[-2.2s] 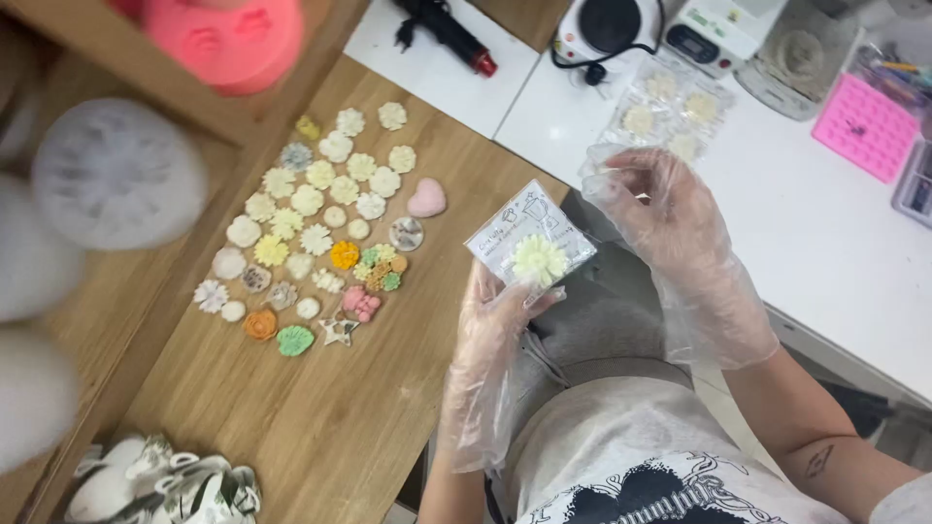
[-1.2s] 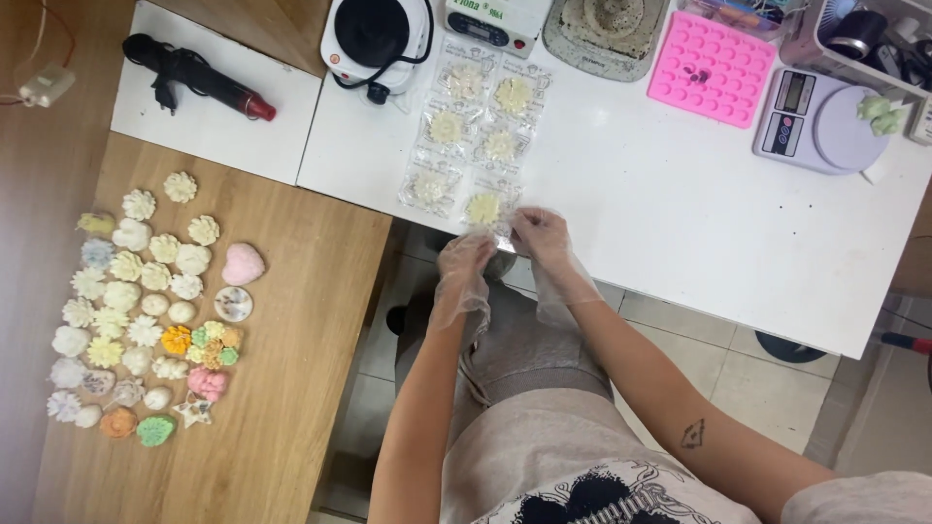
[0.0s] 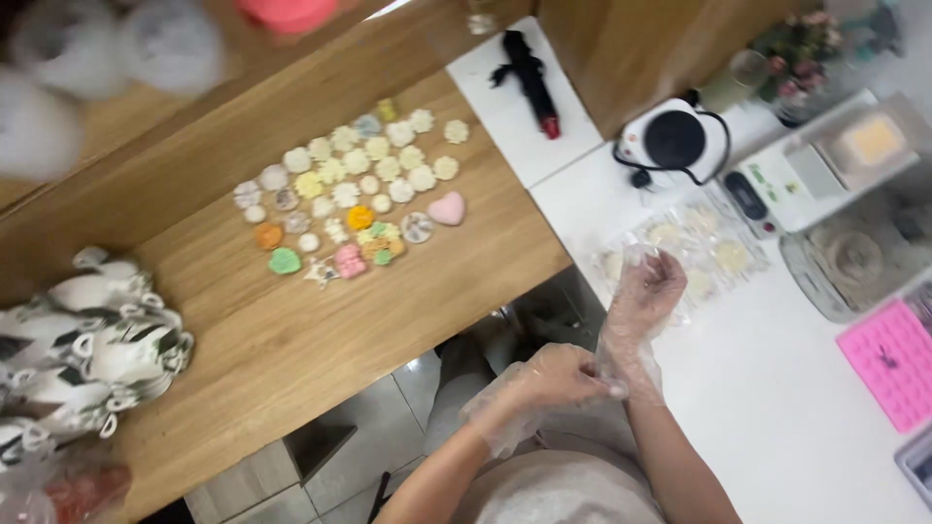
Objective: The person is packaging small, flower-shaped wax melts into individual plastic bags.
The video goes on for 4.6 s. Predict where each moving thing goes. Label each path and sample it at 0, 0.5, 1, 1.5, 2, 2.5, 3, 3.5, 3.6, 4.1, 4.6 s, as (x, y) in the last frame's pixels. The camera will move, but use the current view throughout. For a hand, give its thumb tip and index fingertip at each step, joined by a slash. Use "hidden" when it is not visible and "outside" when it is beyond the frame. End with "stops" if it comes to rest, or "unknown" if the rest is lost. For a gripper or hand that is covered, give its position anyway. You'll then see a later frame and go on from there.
printed small plastic bag: hidden hidden outside outside outside (205, 334) (347, 374) (431, 376) (433, 378) (410, 323) (309, 309)
left hand: (617, 388)/(583, 386) (434, 429)/(421, 433) (293, 467)/(305, 453) (263, 443)/(276, 431) (7, 485)/outside (208, 340)/(203, 308) (335, 345)/(347, 334) (434, 333)/(440, 341) (443, 321)/(444, 334) (395, 306)/(409, 300) (305, 314)/(298, 275)
right hand: (636, 263)/(663, 255) (376, 247)/(343, 266) outside outside (42, 335)/(16, 260) (221, 285)/(203, 241) (360, 327)/(336, 292) (465, 332)/(470, 313) (469, 326)/(479, 316) (448, 285)/(448, 263) (351, 303)/(301, 274)

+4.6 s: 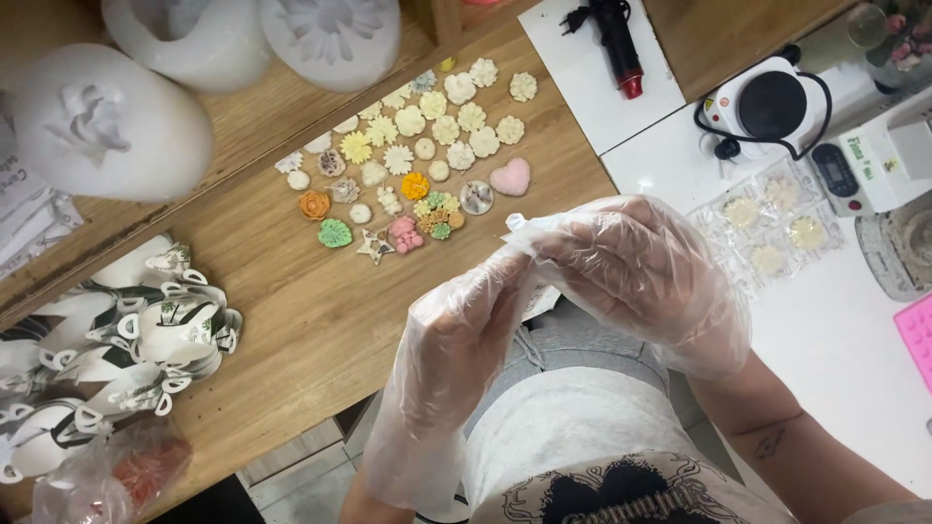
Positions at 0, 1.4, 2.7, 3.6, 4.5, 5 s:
printed small plastic bag: (536, 277) (464, 331) (436, 317) (422, 299) (419, 284) (409, 324)
left hand: (531, 281)/(534, 241) (427, 312)/(423, 290) (468, 331)/(383, 291) (451, 321)/(439, 324) (452, 329)/(443, 338) (383, 294)/(399, 268)
right hand: (551, 272)/(532, 240) (484, 282)/(485, 276) (462, 311)/(463, 309) (433, 311)/(443, 295) (435, 288)/(440, 265) (427, 313)/(416, 304)

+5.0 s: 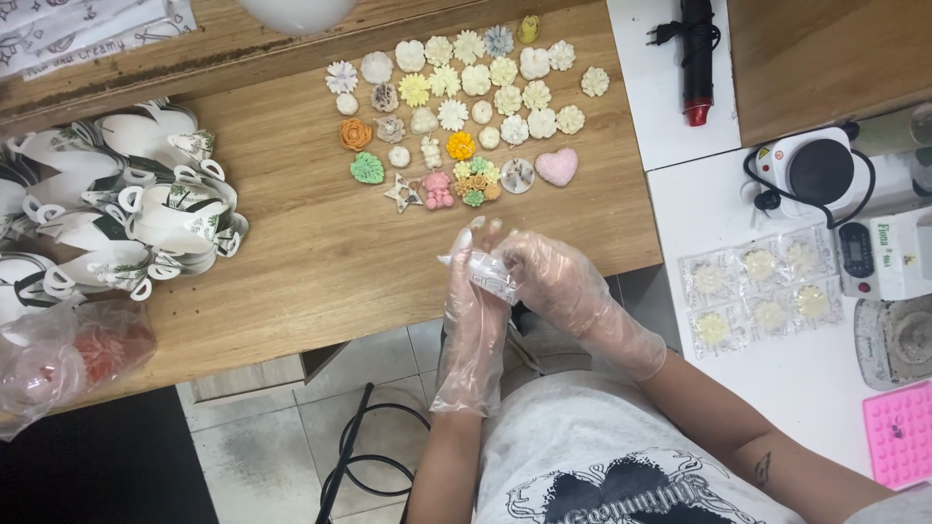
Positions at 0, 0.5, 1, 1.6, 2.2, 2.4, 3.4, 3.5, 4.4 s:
printed small plastic bag: (484, 274) (466, 274) (410, 314) (387, 329) (374, 287) (372, 269) (425, 243) (423, 248) (432, 227)
white flower wax melt: (453, 114) (453, 114) (453, 114) (443, 125) (463, 133) (499, 245) (455, 262) (448, 265) (446, 225)
left hand: (462, 239)/(477, 219) (423, 243)/(446, 234) (354, 300)/(381, 272) (327, 320)/(350, 286) (316, 283)/(338, 247) (317, 263)/(337, 227) (388, 224)/(397, 178) (386, 237)/(393, 182) (403, 238)/(408, 173)
right hand: (508, 267)/(506, 254) (494, 278)/(502, 240) (434, 128)/(453, 129) (428, 146)/(447, 128) (446, 137)/(447, 148) (506, 250)/(497, 264) (460, 287)/(453, 282) (456, 288)/(446, 279) (472, 261)/(466, 254)

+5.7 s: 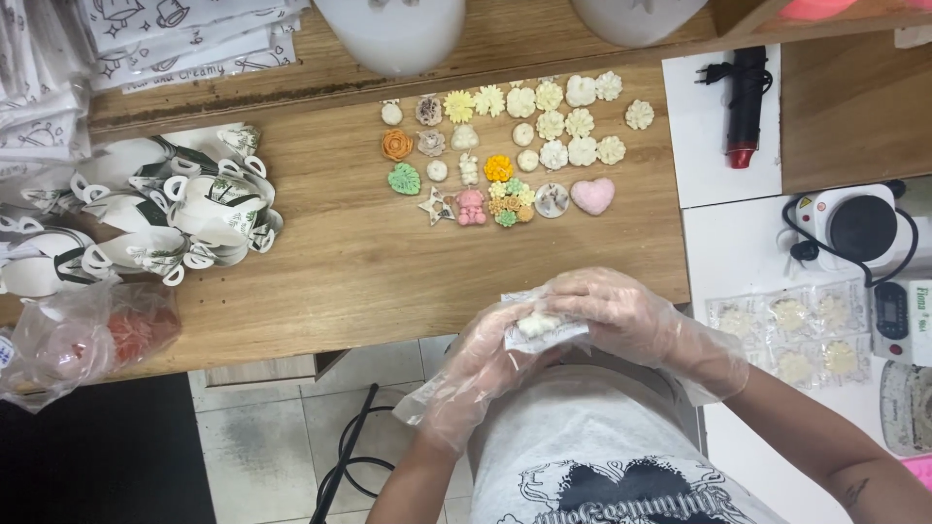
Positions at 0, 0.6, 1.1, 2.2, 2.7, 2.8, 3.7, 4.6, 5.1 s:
printed small plastic bag: (542, 323) (551, 315) (554, 313) (598, 313) (796, 367) (831, 390) outside outside outside
white flower wax melt: (537, 322) hidden hidden hidden hidden hidden outside outside outside
left hand: (554, 343)/(542, 300) (524, 293)/(536, 261) (510, 276)/(524, 257) (559, 292)/(578, 254) (755, 384)/(771, 281) (748, 460)/(772, 349) outside (904, 452)/(881, 447) (885, 406)/(859, 404)
right hand: (576, 329)/(547, 308) (567, 273)/(550, 280) (585, 267)/(574, 262) (611, 321)/(600, 293) (756, 376)/(761, 346) (778, 393)/(790, 366) outside/(923, 475) outside/(898, 452) (906, 448)/(888, 440)

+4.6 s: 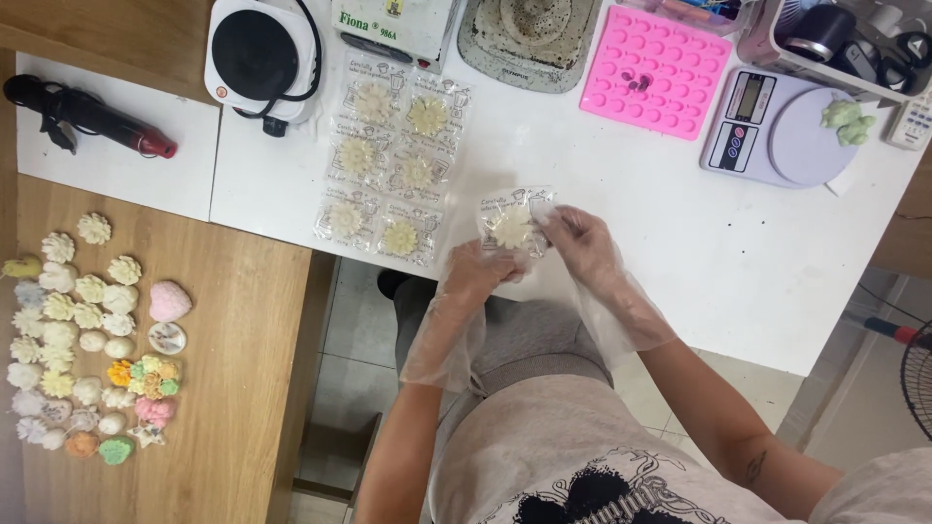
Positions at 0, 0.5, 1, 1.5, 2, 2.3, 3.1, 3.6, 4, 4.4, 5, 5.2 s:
printed small plastic bag: (515, 223) (516, 203) (504, 143) (487, 139) (429, 339) stops
white flower wax melt: (511, 226) (514, 206) (502, 145) (487, 140) (430, 342) stops
left hand: (521, 256)/(521, 251) (491, 204)/(492, 209) (442, 252)/(440, 238) (408, 278)/(412, 268) (347, 454)/(348, 428) outside outside outside outside outside outside outside
right hand: (540, 221)/(537, 227) (543, 203)/(534, 206) (525, 148)/(521, 170) (522, 141)/(533, 141) (444, 267)/(447, 256) outside outside outside outside outside outside outside

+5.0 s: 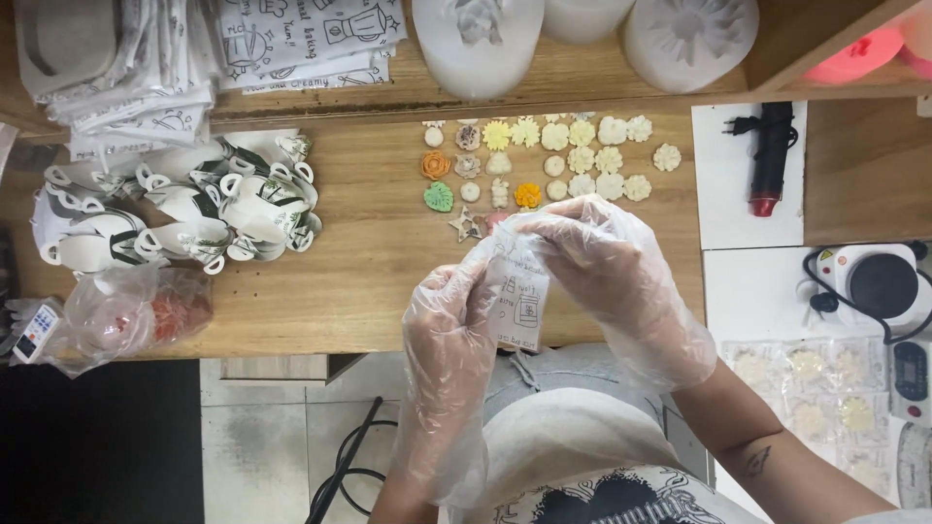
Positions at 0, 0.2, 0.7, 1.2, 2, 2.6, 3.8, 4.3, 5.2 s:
printed small plastic bag: (517, 288) (503, 284) (495, 285) (501, 284) (526, 297) (514, 316) (489, 324) (507, 328) (589, 263)
left hand: (491, 279)/(491, 246) (491, 275)/(484, 237) (492, 292)/(489, 261) (486, 286)/(484, 242) (495, 301)/(500, 268) (482, 290)/(474, 262) (486, 281)/(494, 280) (506, 294)/(511, 282) (587, 284)/(584, 235)
right hand: (533, 245)/(523, 225) (506, 278)/(496, 246) (507, 290)/(502, 260) (515, 286)/(506, 253) (558, 246)/(572, 231) (529, 271)/(535, 263) (544, 313)/(527, 278) (542, 305)/(535, 285) (608, 274)/(615, 286)

